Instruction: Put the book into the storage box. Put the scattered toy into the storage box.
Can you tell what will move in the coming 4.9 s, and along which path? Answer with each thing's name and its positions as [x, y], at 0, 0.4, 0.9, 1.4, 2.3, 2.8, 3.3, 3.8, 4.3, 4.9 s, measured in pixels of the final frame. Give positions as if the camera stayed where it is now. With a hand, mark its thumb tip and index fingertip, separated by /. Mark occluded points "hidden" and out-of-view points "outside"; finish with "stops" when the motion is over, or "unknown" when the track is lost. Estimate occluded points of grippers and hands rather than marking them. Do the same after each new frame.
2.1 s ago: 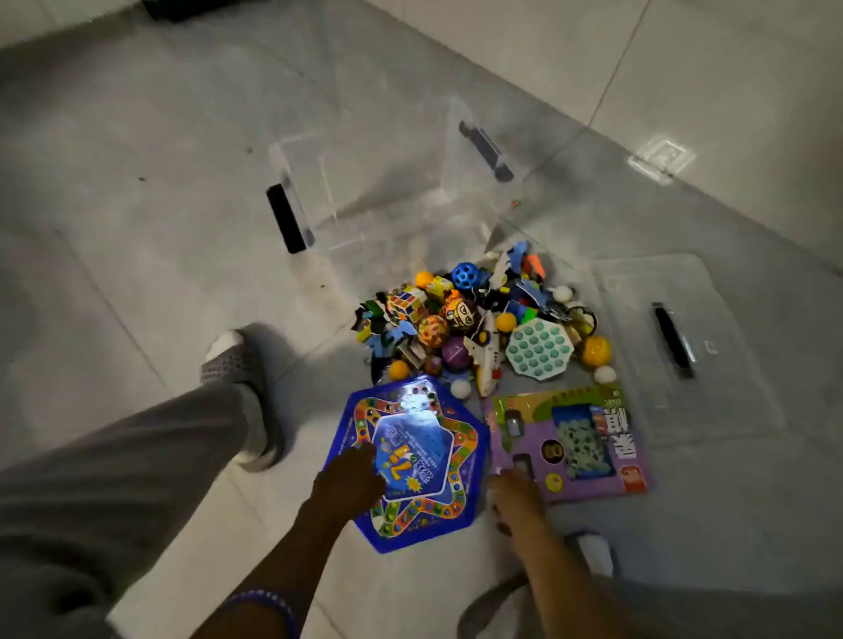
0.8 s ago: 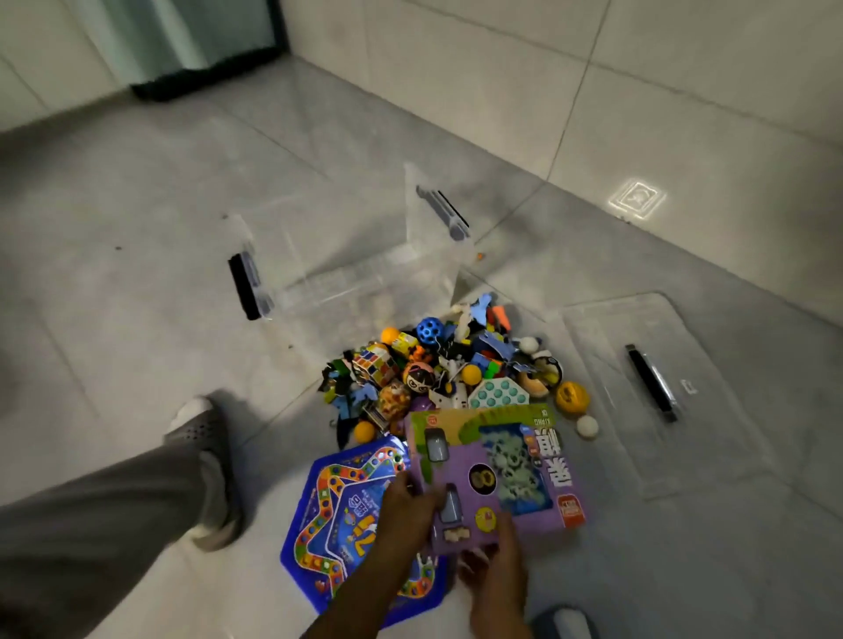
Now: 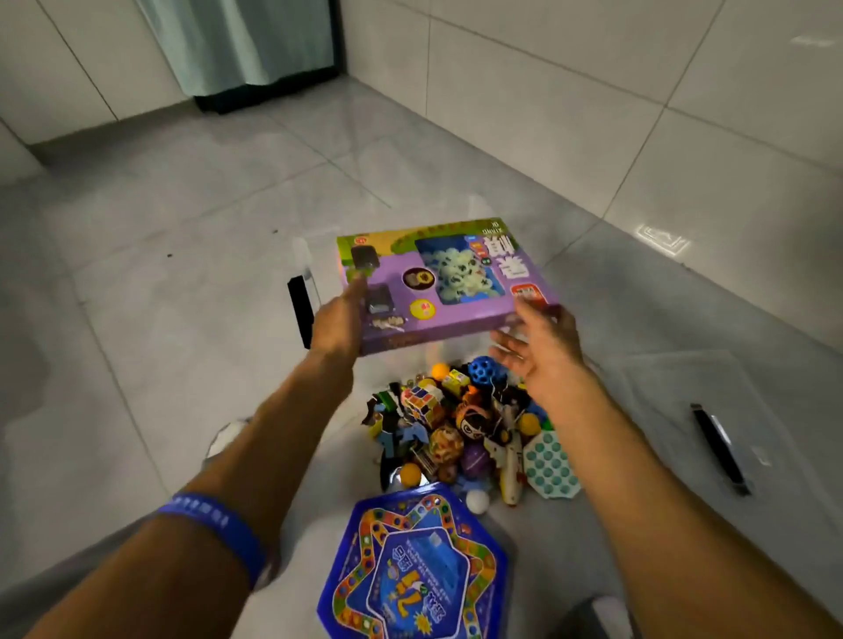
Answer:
purple chess game box: [441, 281] [410, 278] stops
yellow and red patterned ball: [445, 443] [445, 443] [438, 434] [431, 427] [380, 356] stops
orange and black ball: [473, 420] [473, 420] [471, 420] [485, 410] [479, 344] [476, 317] stops
purple ball: [476, 458] [476, 458] [476, 458] [476, 458] [476, 458] [477, 469] [460, 457] [412, 436] [392, 309] [407, 334]
blue ball with holes: [483, 370] [483, 370] [483, 370] [483, 370] [483, 370] [483, 370] [473, 373] [471, 414] [430, 279] [456, 319]
left hand: [364, 282]/[378, 299] [425, 451]/[420, 427] [459, 453]/[458, 416] [447, 415]/[431, 413] [390, 391]/[401, 397] [477, 477]/[473, 441] [479, 452]/[456, 424] [406, 398]/[418, 409] [323, 353]/[349, 362] [388, 438]/[393, 444]
right hand: [513, 299]/[521, 307] [518, 470]/[522, 463] [482, 427]/[483, 386] [486, 408]/[490, 392] [490, 377]/[479, 381] [495, 406]/[491, 399] [465, 389]/[472, 354] [467, 396]/[472, 397] [500, 321]/[481, 327] [490, 434]/[482, 440]

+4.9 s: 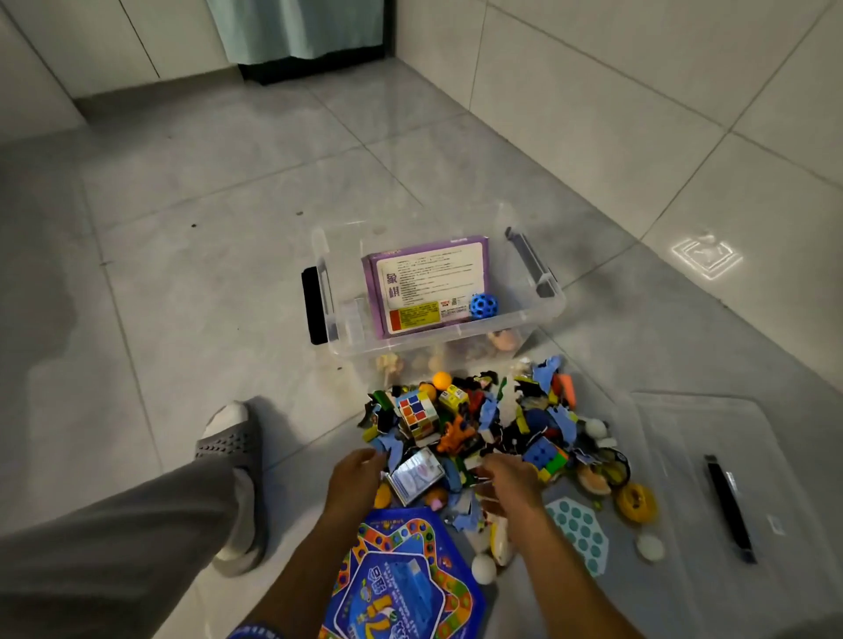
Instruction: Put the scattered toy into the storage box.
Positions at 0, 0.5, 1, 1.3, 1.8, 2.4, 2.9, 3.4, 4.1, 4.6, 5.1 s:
white-edged puzzle cube: [416, 410] [422, 413] [407, 422] [398, 395] [402, 375] [406, 354] stops
small yellow cube toy: [453, 398] [452, 398] [462, 407] [474, 364] [440, 291] [455, 308] [465, 320] hidden hidden hidden hidden
white and yellow toy airplane: [499, 538] [499, 538] [499, 538] [499, 538] [499, 538] [499, 538] [481, 470] [435, 339] [420, 321] stops
bright multicolored puzzle cube: [545, 458] [545, 458] [545, 458] [545, 458] [545, 458] [545, 458] [545, 458] [545, 458] [537, 457] [528, 470] [517, 481]
orange toy animal: [456, 435] [456, 435] [456, 435] [456, 435] [456, 435] [456, 435] [456, 435] [456, 435] [456, 435] [448, 431] [436, 465]
left hand: [381, 454]/[386, 459] [434, 424]/[422, 389] [431, 426]/[413, 411] [407, 385]/[397, 386] [358, 433]/[365, 444] [473, 510]/[468, 500] [500, 497]/[487, 485] [442, 323]/[464, 333] [442, 474]/[436, 455] [453, 450]/[463, 435] [461, 463]/[449, 451]
right hand: [488, 464]/[479, 468] [437, 402]/[449, 373] [467, 386]/[461, 395] [485, 344]/[462, 351] [547, 438]/[524, 444] [538, 513]/[535, 511] [506, 484]/[491, 493] [513, 475]/[497, 489] [518, 473]/[554, 438] [511, 467]/[535, 451] [531, 442]/[516, 451]

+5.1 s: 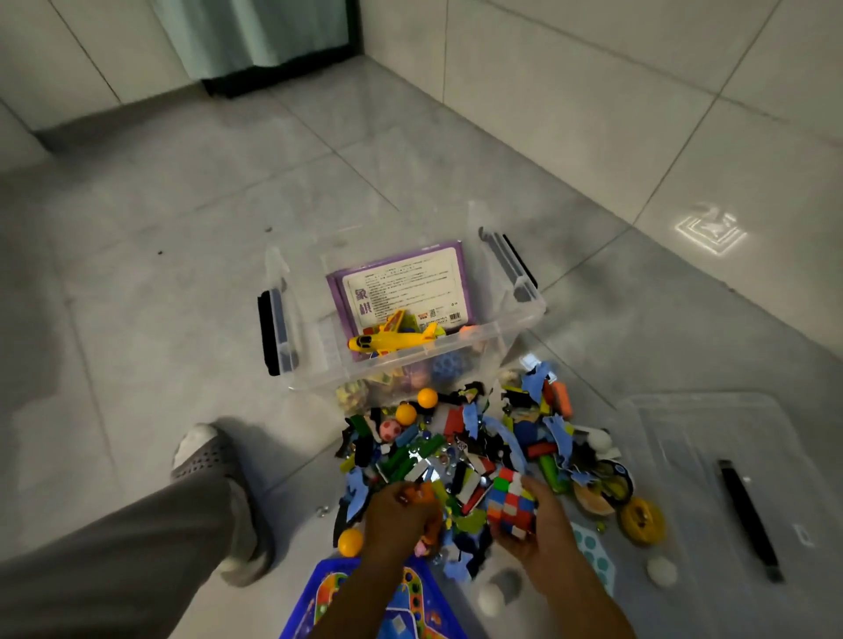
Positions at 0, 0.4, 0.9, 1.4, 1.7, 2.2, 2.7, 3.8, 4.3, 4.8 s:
bright multicolored puzzle cube: [511, 503] [434, 307] [419, 314] stops
orange toy animal: [419, 495] [394, 288] [340, 354] stops
white eggshell capsule toy: [605, 489] [605, 489] [605, 489] [605, 489] [597, 490] [526, 533] [465, 545] [408, 502] [411, 481] [439, 517]
left hand: [436, 499]/[424, 485] [343, 361]/[363, 366] [412, 585]/[410, 581] [456, 560]/[461, 558] [476, 558]/[483, 550] [479, 566]/[480, 551] [497, 541]/[470, 491] [402, 489]/[399, 484] [375, 466]/[411, 463] [373, 497]/[407, 514]
right hand: [513, 468]/[500, 478] [555, 358]/[516, 362] [526, 555]/[521, 561] [565, 526]/[584, 505] [590, 484]/[625, 454] [545, 521]/[554, 514] [470, 547]/[460, 595] [408, 521]/[417, 507] [380, 542]/[408, 502] [412, 514]/[434, 495]

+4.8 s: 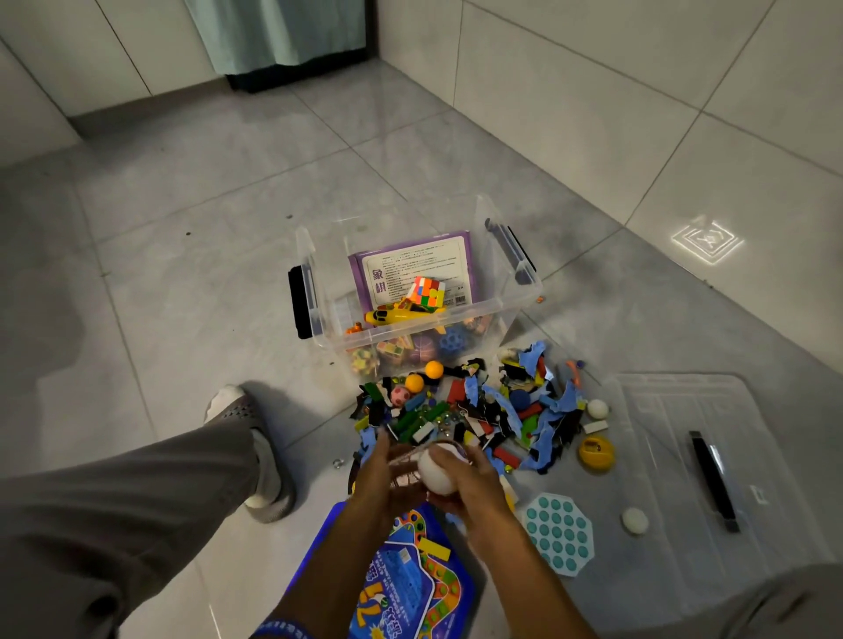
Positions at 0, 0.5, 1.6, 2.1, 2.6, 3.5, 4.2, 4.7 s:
white eggshell capsule toy: [443, 468] [412, 290] [362, 326] stops
large yellow ball: [595, 453] [595, 453] [596, 430] [544, 464] [383, 416] [352, 300] stops
white ping-pong ball: [635, 520] [635, 520] [618, 516] [571, 482] [494, 390] [473, 308] stops
orange ping-pong ball: [433, 369] [433, 369] [433, 369] [433, 369] [433, 369] [433, 369] [432, 368] [459, 406]
orange ping-pong ball: [414, 383] [414, 383] [414, 383] [414, 383] [414, 383] [414, 383] [422, 393] [390, 387]
left hand: [392, 436]/[419, 454] [406, 468]/[419, 486] [579, 461]/[604, 439] [559, 471]/[535, 452] [368, 395]/[386, 401] [407, 433]/[409, 432] [422, 403]/[421, 375] [399, 384]/[389, 370]
right hand: [426, 447]/[443, 438] [493, 372]/[476, 376] [610, 504]/[624, 502] [567, 463]/[561, 467] [502, 371]/[486, 372] [460, 455]/[453, 458] [444, 386]/[433, 363] [447, 392]/[451, 394]

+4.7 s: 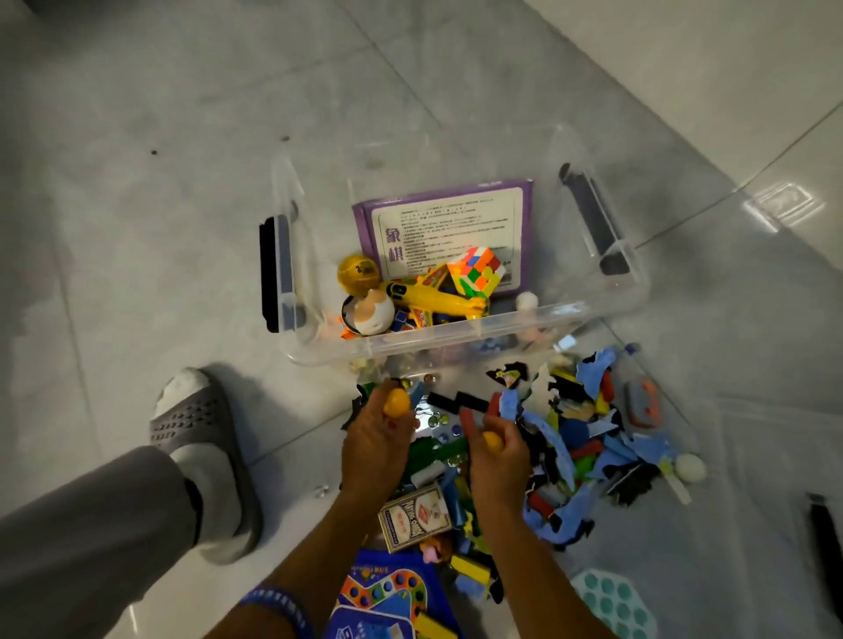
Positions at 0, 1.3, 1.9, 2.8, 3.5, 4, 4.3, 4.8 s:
white ping-pong ball: [690, 468] [690, 468] [690, 468] [690, 468] [636, 478] [595, 486] [522, 280] [468, 340]
orange ping-pong ball: [491, 441] hidden [393, 356] stops
orange ping-pong ball: [396, 402] [410, 266] stops
orange ping-pong ball: hidden [369, 522] [404, 425] [502, 333] stops
left hand: [410, 406]/[397, 382] [363, 569]/[362, 510] [406, 444]/[396, 428] [589, 612]/[569, 554] [566, 490]/[558, 417] [525, 509]/[528, 510] [500, 514]/[499, 515] [428, 574]/[424, 564]
right hand: [475, 419]/[480, 418] [416, 559]/[419, 574] [433, 549]/[429, 553] outside [662, 494]/[669, 458] [613, 484]/[617, 492] [592, 297]/[578, 295] [577, 590]/[573, 613]

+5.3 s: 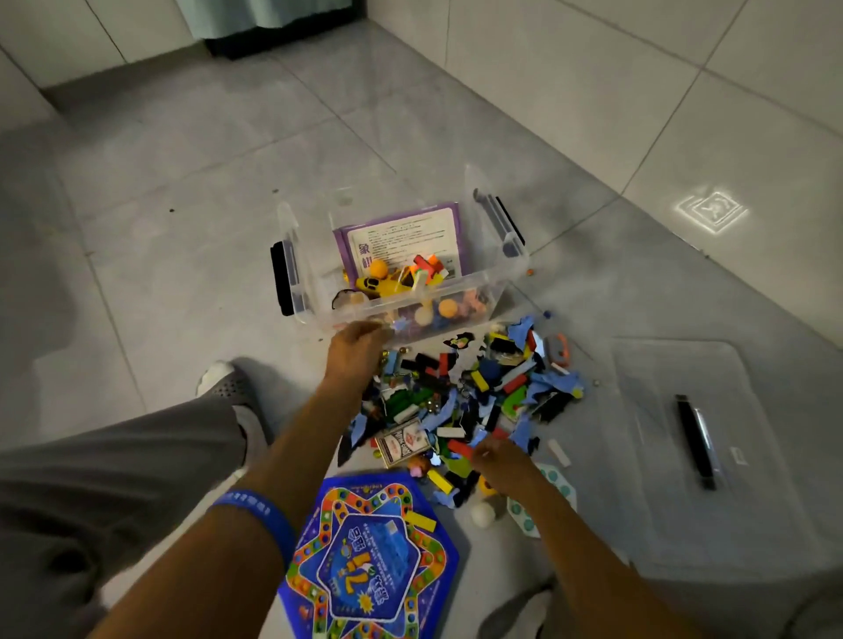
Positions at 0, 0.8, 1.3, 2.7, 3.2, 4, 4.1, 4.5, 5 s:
black puzzle piece: [402, 363] [408, 250] stops
teal octagonal pop-it toy: [544, 499] [544, 499] [544, 499] [544, 499] [538, 499] [554, 499] [548, 479] [521, 436] [411, 245]
left hand: [392, 343]/[393, 345] [354, 444]/[344, 429] [333, 442]/[336, 444] [384, 477]/[392, 481] [461, 497]/[458, 499] [535, 520]/[522, 497] [535, 517]/[523, 504] [490, 469]/[494, 474] [371, 481]/[377, 487]
right hand: [467, 453]/[476, 467] [457, 468]/[451, 460] [428, 488]/[426, 468] [454, 467]/[448, 472] [548, 490]/[570, 489] [564, 490]/[584, 503] [565, 480]/[568, 488] [535, 441]/[532, 447] [471, 277]/[459, 289]

